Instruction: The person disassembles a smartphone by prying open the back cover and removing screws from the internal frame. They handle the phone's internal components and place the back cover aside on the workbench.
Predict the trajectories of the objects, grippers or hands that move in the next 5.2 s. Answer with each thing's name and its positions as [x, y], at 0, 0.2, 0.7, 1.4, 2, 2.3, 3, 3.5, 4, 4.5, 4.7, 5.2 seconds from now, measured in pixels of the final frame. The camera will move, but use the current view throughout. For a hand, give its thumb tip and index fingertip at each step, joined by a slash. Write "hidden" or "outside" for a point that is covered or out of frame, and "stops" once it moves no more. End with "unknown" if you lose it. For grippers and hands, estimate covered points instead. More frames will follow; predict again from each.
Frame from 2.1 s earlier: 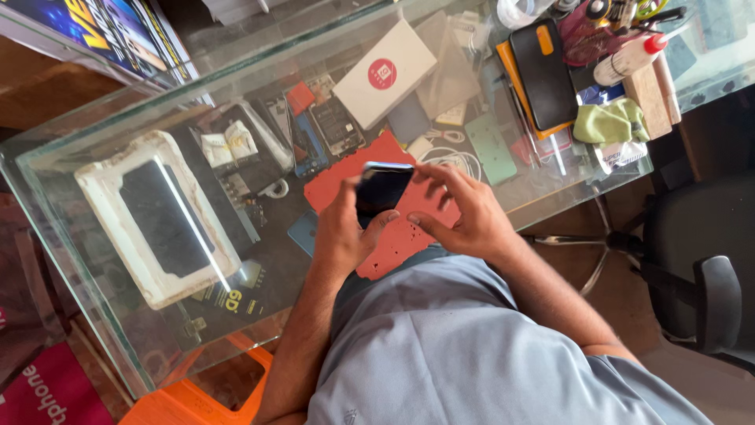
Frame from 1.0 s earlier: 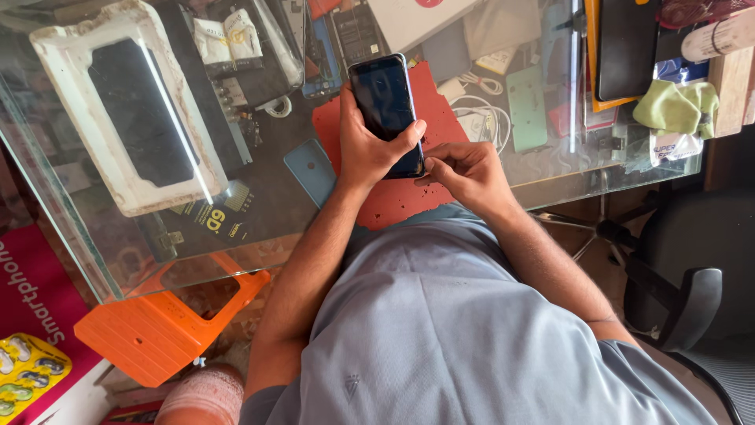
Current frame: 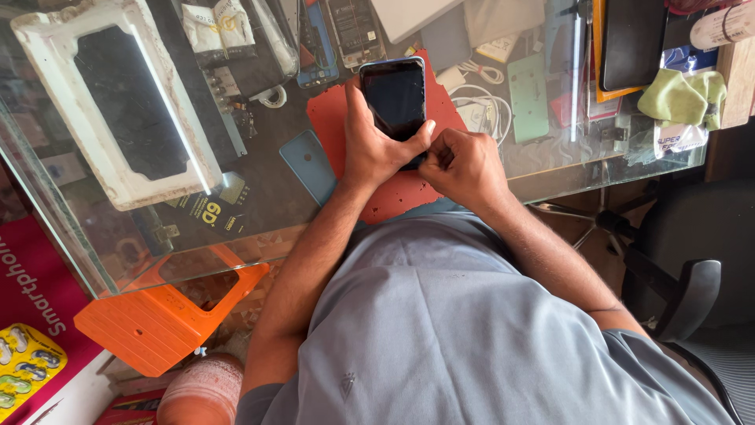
smartphone: [395, 109] [392, 108] [391, 103] [384, 101] [385, 103] [386, 105] [379, 113] [327, 178] [362, 154] [377, 100] [378, 94] [378, 90]
small SIM card tray: hidden [432, 155] [449, 146] [514, 69] [511, 64] [504, 69] hidden hidden hidden hidden [632, 42] [632, 42]
left hand: [432, 121]/[381, 75] [428, 120]/[381, 71] [427, 114]/[381, 66] [420, 108]/[378, 66] [419, 111]/[379, 70] [419, 112]/[378, 71] [396, 113]/[376, 65] [354, 172]/[325, 149] [385, 156]/[359, 105] [394, 93]/[370, 70] [397, 86]/[368, 61] [410, 89]/[372, 54]
right hand: [431, 157]/[440, 159] [445, 158]/[450, 161] [468, 143]/[466, 150] [533, 73]/[527, 83] [527, 70]/[533, 60] [508, 67]/[521, 65] [599, 42]/[609, 47] [477, 124]/[482, 122] [646, 34]/[656, 32] [619, 39]/[623, 23] [449, 145]/[430, 125] [420, 137]/[406, 120]

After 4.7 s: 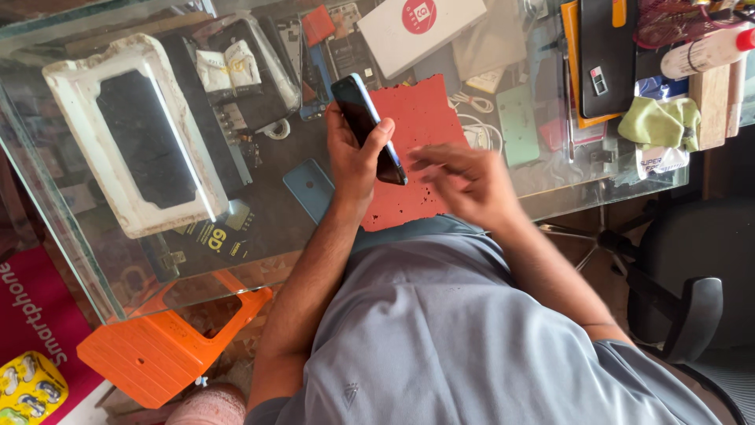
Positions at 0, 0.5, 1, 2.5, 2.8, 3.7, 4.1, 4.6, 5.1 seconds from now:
thin metal pry tool: [569, 106] [569, 106] [569, 106] [569, 106] [569, 106] [569, 106] [563, 99] [486, 94] [498, 145]
left hand: [386, 120]/[360, 99] [398, 123]/[363, 93] [401, 125]/[361, 87] [402, 126]/[364, 84] [405, 127]/[369, 84] [391, 127]/[363, 91] [371, 125]/[357, 90] [376, 119]/[317, 84] [379, 116]/[330, 90]
right hand: [435, 172]/[417, 155] [409, 165]/[396, 150] [408, 167]/[395, 154] [410, 167]/[395, 155] [411, 170]/[397, 162] [475, 133]/[480, 133] [555, 140]/[568, 145] [482, 165]/[470, 135] [433, 150]/[447, 142]

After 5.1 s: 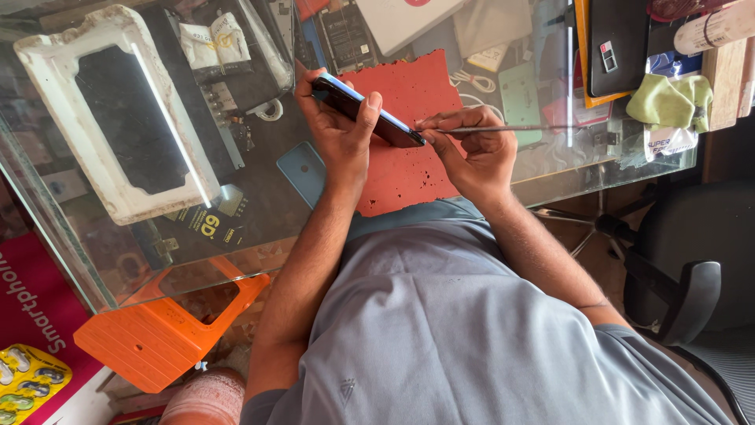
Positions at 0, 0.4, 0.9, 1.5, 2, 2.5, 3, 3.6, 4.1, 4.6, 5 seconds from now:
smartphone: [367, 111] [364, 112] [360, 108] [366, 109] [366, 111] [372, 114] [373, 119] [372, 120] [368, 119] [380, 122] [368, 125]
thin metal pry tool: [501, 129] [493, 145] [459, 175] [456, 129] [464, 132] [488, 122] [456, 200] [503, 138] [460, 164] [464, 111] [519, 186]
left hand: [376, 98]/[323, 70] [374, 101]/[323, 74] [374, 95]/[323, 71] [379, 94]/[328, 78] [382, 96]/[330, 80] [391, 106]/[335, 83] [396, 110]/[341, 90] [363, 103]/[335, 92] [371, 103]/[340, 94] [387, 109]/[349, 97] [407, 128]/[344, 98]
right hand: [433, 135]/[447, 126] [423, 138]/[435, 136] [419, 130]/[422, 141] [421, 118]/[438, 123] [415, 116]/[433, 120] [419, 117]/[439, 117] [427, 138]/[428, 142] [429, 132]/[441, 127] [416, 130]/[426, 135] [421, 112]/[439, 109] [445, 149]/[466, 154]

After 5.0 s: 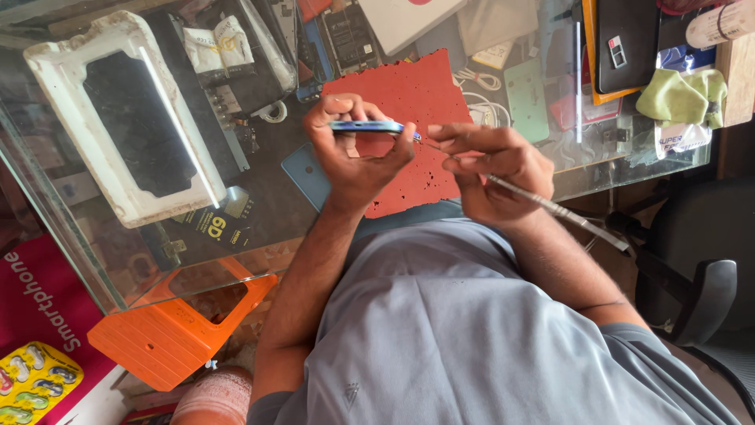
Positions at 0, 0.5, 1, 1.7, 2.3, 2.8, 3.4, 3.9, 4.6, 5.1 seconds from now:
smartphone: [372, 129] [394, 140] [412, 134] [422, 155] [427, 141] [397, 117] [375, 117] [377, 118] [380, 111] [385, 118]
thin metal pry tool: [525, 194] [537, 184] [485, 240] [538, 220] [489, 226] [513, 166] [511, 176] [514, 173] [475, 193] [509, 174]
left hand: [411, 131]/[348, 102] [435, 143]/[384, 127] [443, 140]/[399, 119] [461, 175]/[414, 129] [454, 161]/[420, 112] [373, 132]/[353, 89] [362, 98]/[339, 103] [366, 98]/[341, 102] [368, 90]/[344, 100] [393, 113]/[332, 81]
right hand: [450, 154]/[471, 159] [454, 149]/[468, 159] [445, 154]/[466, 181] [443, 163]/[461, 173] [430, 161]/[446, 172] [468, 134]/[487, 140] [455, 139]/[469, 144] [452, 138]/[467, 148] [447, 124]/[452, 146] [450, 131]/[466, 142]

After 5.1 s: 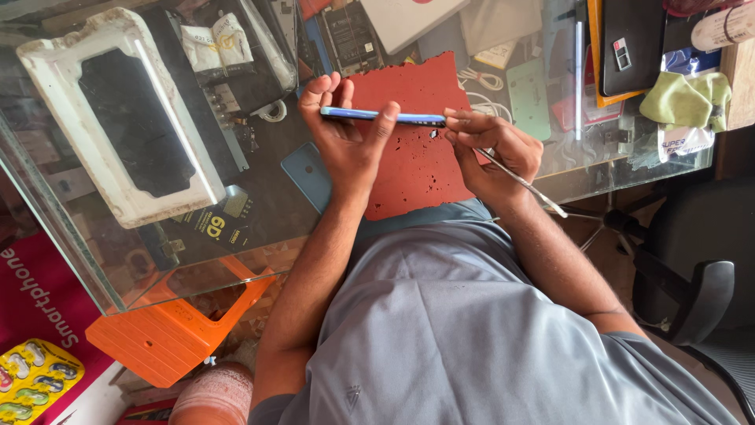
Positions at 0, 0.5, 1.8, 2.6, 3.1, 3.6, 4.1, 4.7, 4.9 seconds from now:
smartphone: [383, 117] [387, 111] [366, 117] [375, 113] [357, 136] [375, 145] [377, 144] [382, 140] [384, 140]
thin metal pry tool: [510, 172] [493, 218] [506, 169] [430, 204] [478, 161] [524, 188] [520, 196] [462, 242] [515, 210]
left hand: [391, 111]/[329, 80] [405, 114]/[341, 83] [398, 120]/[318, 78] [396, 118]/[340, 93] [408, 140]/[329, 98] [418, 151]/[361, 122] [418, 151]/[361, 125] [422, 146]/[363, 123] [425, 149]/[366, 125]
right hand: [449, 130]/[465, 141] [446, 152]/[458, 171] [420, 140]/[446, 146] [383, 129]/[399, 149] [401, 144]/[422, 144] [428, 163]/[449, 164] [423, 160]/[449, 167] [413, 157]/[436, 185] [422, 152]/[443, 169]

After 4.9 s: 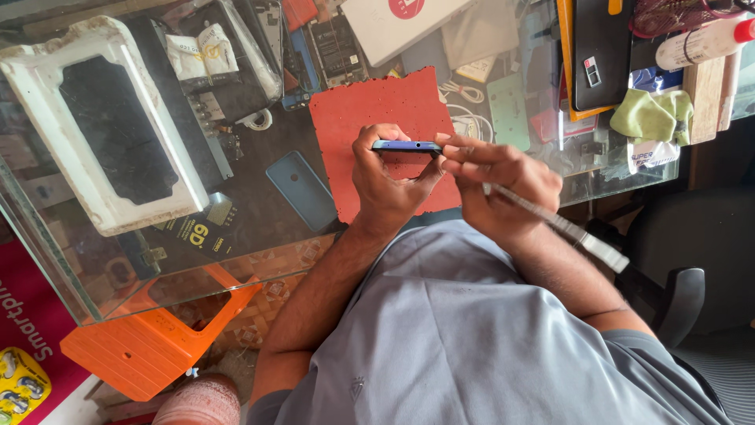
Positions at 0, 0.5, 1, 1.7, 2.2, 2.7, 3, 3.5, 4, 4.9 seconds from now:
smartphone: [406, 148] [390, 138] [367, 150] [366, 142] [356, 149] [355, 151] [358, 151] [362, 151] [361, 153] [333, 140]
thin metal pry tool: [540, 213] [550, 169] [460, 160] [476, 161] [497, 126] [543, 99] [545, 101] [530, 102] [547, 108] [535, 87]
blue phone back cover: hidden hidden [379, 138] [398, 111] [421, 98] [473, 66] [472, 70] [466, 75] [475, 79] [487, 63]
left hand: [443, 157]/[392, 132] [431, 149]/[369, 105] [361, 139]/[346, 63] [333, 117]/[341, 70] [310, 118]/[337, 77] [310, 121]/[339, 80] [312, 121]/[341, 80] [317, 121]/[349, 80] [316, 119]/[347, 81] [258, 131]/[320, 85]
right hand: [450, 158]/[471, 174] [467, 156]/[489, 147] [419, 153]/[417, 135] [433, 130]/[418, 133] [461, 101]/[449, 91] [506, 65]/[496, 55] [504, 70]/[494, 61] [506, 74]/[498, 64] [507, 78]/[499, 70] [527, 65]/[527, 52]

